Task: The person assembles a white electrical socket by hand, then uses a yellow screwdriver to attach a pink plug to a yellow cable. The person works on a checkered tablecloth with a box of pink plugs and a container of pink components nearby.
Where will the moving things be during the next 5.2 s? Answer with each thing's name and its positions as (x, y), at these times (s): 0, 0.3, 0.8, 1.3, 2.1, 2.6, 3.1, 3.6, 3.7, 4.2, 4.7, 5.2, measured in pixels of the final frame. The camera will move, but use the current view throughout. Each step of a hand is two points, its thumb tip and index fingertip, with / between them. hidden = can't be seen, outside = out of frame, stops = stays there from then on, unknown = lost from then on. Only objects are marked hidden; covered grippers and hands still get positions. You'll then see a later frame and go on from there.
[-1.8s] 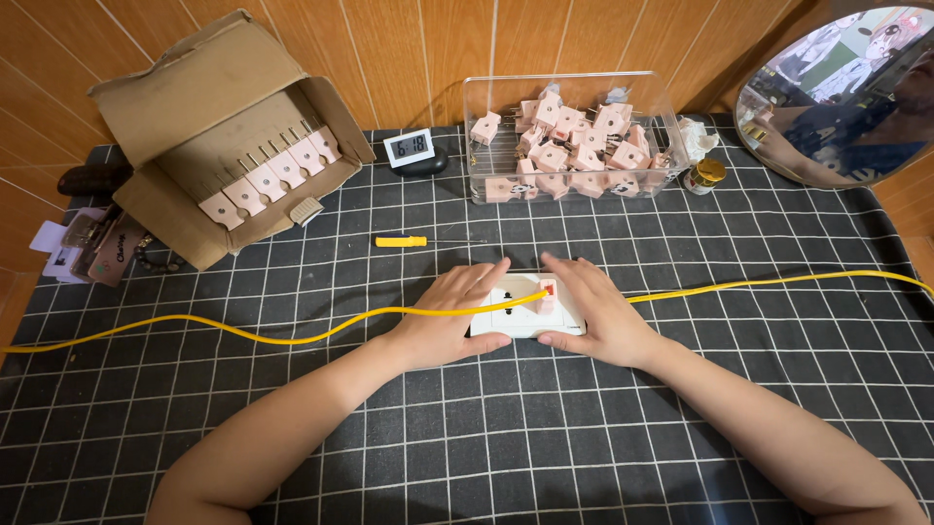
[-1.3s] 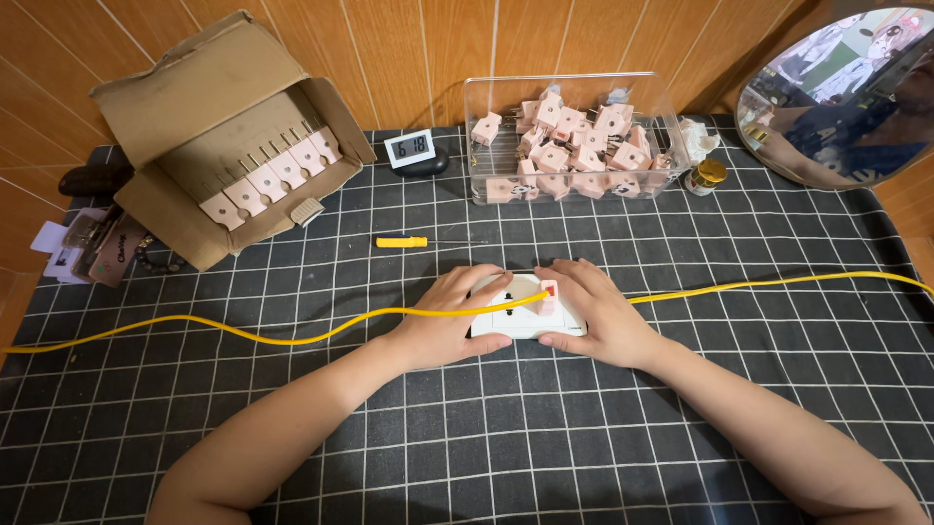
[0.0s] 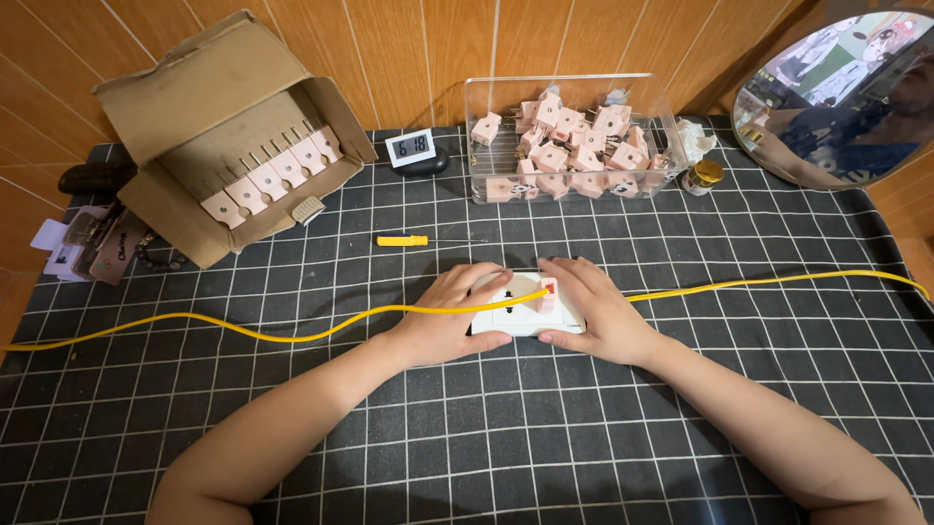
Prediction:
pink plug casing: (546, 295) (546, 295) (546, 295) (546, 295) (546, 295) (546, 295) (546, 295) (546, 295) (546, 295) (546, 295) (541, 327) (495, 283)
yellow plug cable: (277, 340) (277, 340) (277, 340) (277, 340) (277, 340) (277, 340) (277, 340) (277, 340) (277, 340) (277, 340) (277, 367) (246, 345)
left hand: (503, 339)/(514, 269) (504, 338)/(513, 268) (503, 337)/(509, 263) (503, 338)/(508, 260) (504, 338)/(513, 275) (505, 339)/(514, 274) (504, 339)/(515, 274) (503, 339)/(511, 267) (504, 339)/(514, 271) (511, 343)/(528, 295) (514, 380)/(550, 347) (493, 322)/(516, 302)
right hand: (539, 339)/(539, 266) (538, 339)/(537, 265) (538, 339)/(542, 259) (538, 340)/(542, 259) (538, 339)/(537, 266) (537, 338)/(536, 268) (538, 339)/(537, 268) (538, 339)/(540, 260) (538, 339)/(537, 267) (538, 344)/(537, 270) (531, 358)/(536, 286) (535, 352)/(536, 277)

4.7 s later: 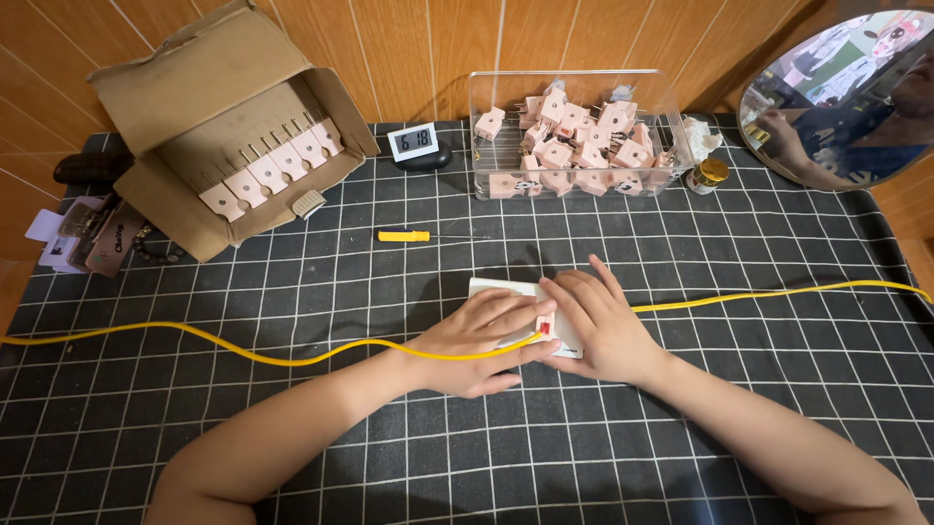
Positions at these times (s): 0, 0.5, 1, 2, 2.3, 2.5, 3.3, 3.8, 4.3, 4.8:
pink plug casing: (544, 325) (499, 281) (516, 292) (512, 297) stops
yellow plug cable: (277, 362) (247, 340) (258, 328) stops
left hand: (516, 378)/(553, 346) (497, 319)/(520, 299) (509, 319)/(528, 314) (509, 339)/(514, 267) stops

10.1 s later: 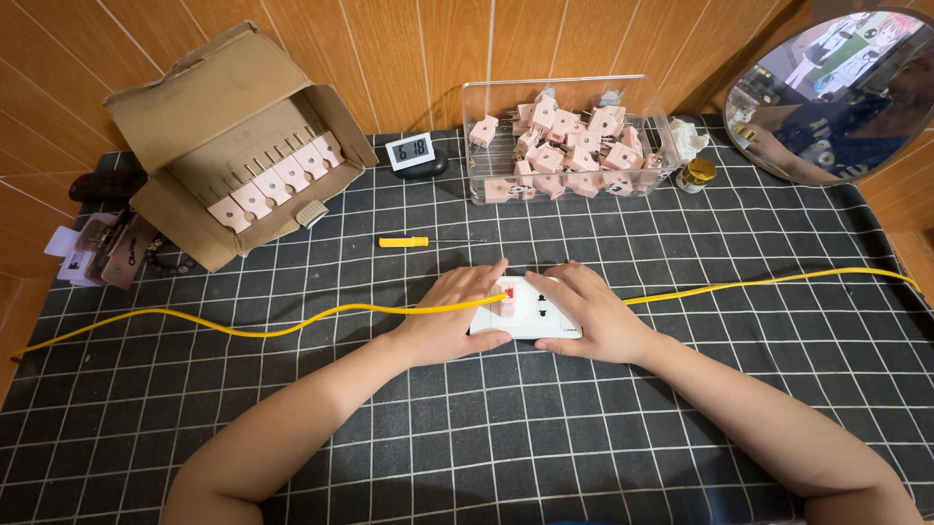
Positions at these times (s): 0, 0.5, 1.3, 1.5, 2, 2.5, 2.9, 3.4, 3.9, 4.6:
white electrical socket: (525, 309) (527, 309) (583, 301) (671, 281) (718, 272) stops
pink plug casing: (506, 299) (502, 302) (472, 270) (471, 256) (480, 252) (480, 257) (472, 270) (507, 268) (532, 257) (531, 258)
yellow plug cable: (258, 334) (255, 336) (226, 328) (224, 323) (223, 312) (243, 322) (249, 309) (267, 324) (276, 316) (288, 312)
yellow screwdriver: (420, 242) (420, 242) (420, 242) (420, 242) (420, 242) (420, 242) (420, 242) (420, 242) (422, 241) (448, 261)
left hand: (505, 338)/(508, 267) (503, 327)/(510, 285) (471, 277)/(470, 241) (466, 271)/(463, 235) (457, 261)/(469, 245) (488, 299)/(501, 286) (465, 325)/(462, 299) (484, 310)/(477, 306) (406, 250)/(421, 231) (443, 264)/(469, 254)
right hand: (535, 347)/(528, 275) (532, 352)/(528, 282) (589, 342)/(601, 276) (663, 320)/(699, 266) (579, 283)/(579, 260) (525, 258)/(513, 257) (519, 268)/(508, 258) (520, 257)/(499, 267) (545, 241)/(507, 239) (547, 243)/(508, 238)

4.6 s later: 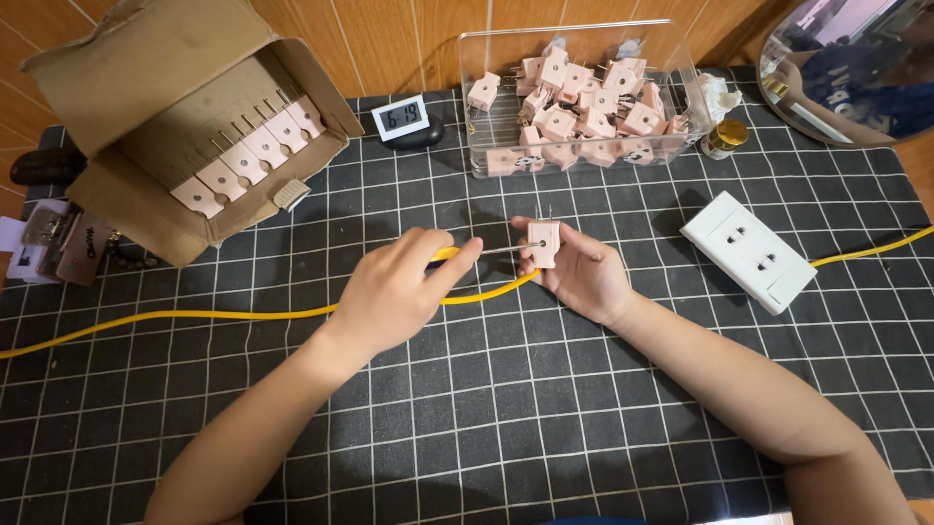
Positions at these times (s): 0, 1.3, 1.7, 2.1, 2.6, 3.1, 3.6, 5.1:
yellow screwdriver: (451, 254) (455, 252) (451, 254) (455, 253) (455, 249) (456, 244) (456, 249) (422, 228)
left hand: (446, 259)/(476, 246) (445, 239)/(457, 231) (442, 235)/(453, 228) (445, 237)/(455, 234) (450, 247)/(463, 224) (451, 250)/(464, 219) (444, 239)/(457, 237) (502, 314)/(497, 299)
right hand: (562, 226)/(517, 221) (537, 235)/(518, 228) (537, 236)/(517, 229) (538, 233)/(519, 226) (538, 234)/(521, 226) (538, 232)/(522, 226) (538, 232)/(521, 227) (535, 245)/(531, 225)

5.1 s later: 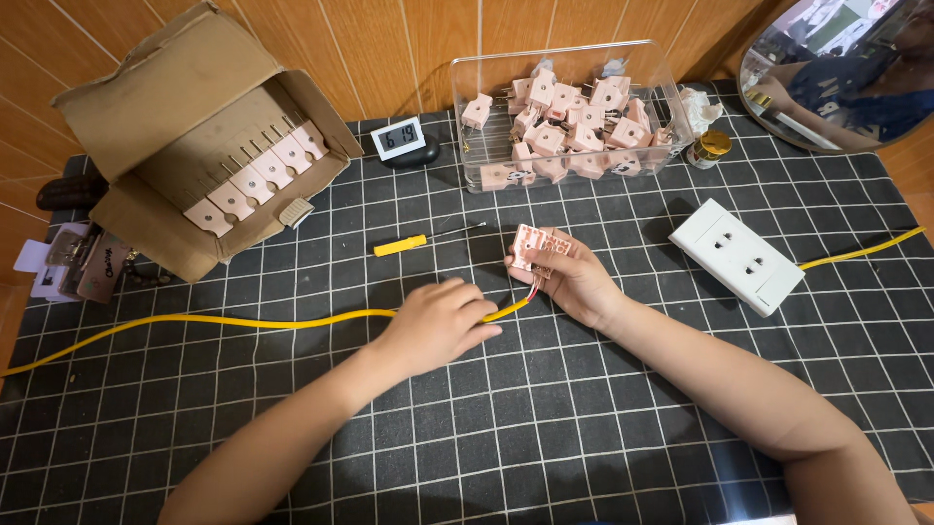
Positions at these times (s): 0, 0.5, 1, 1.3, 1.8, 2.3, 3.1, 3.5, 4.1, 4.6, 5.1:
pink plug casing: (537, 249) (548, 230) (582, 219) (594, 222) stops
yellow screwdriver: (419, 241) (419, 241) (419, 241) (419, 241) (427, 229) (454, 257) (457, 268) (455, 267) (465, 288) (480, 308) (481, 316)
left hand: (496, 322)/(491, 307) (493, 317)/(494, 309) (494, 316)/(495, 309) (493, 311)/(494, 304) (414, 240)/(430, 226) (451, 263)/(463, 250) (453, 269)/(460, 260) (453, 261)/(458, 255) (473, 295)/(465, 280) (472, 308)/(478, 296) (473, 314)/(479, 300)
right hand: (526, 254)/(523, 236) (553, 225)/(539, 208) (574, 234)/(575, 194) (537, 243)/(530, 242) (541, 236)/(529, 232) (541, 242)/(530, 237) (537, 250)/(528, 242) (533, 252)/(527, 244) (540, 240)/(531, 231) (549, 232)/(544, 224) (538, 245)/(526, 237)

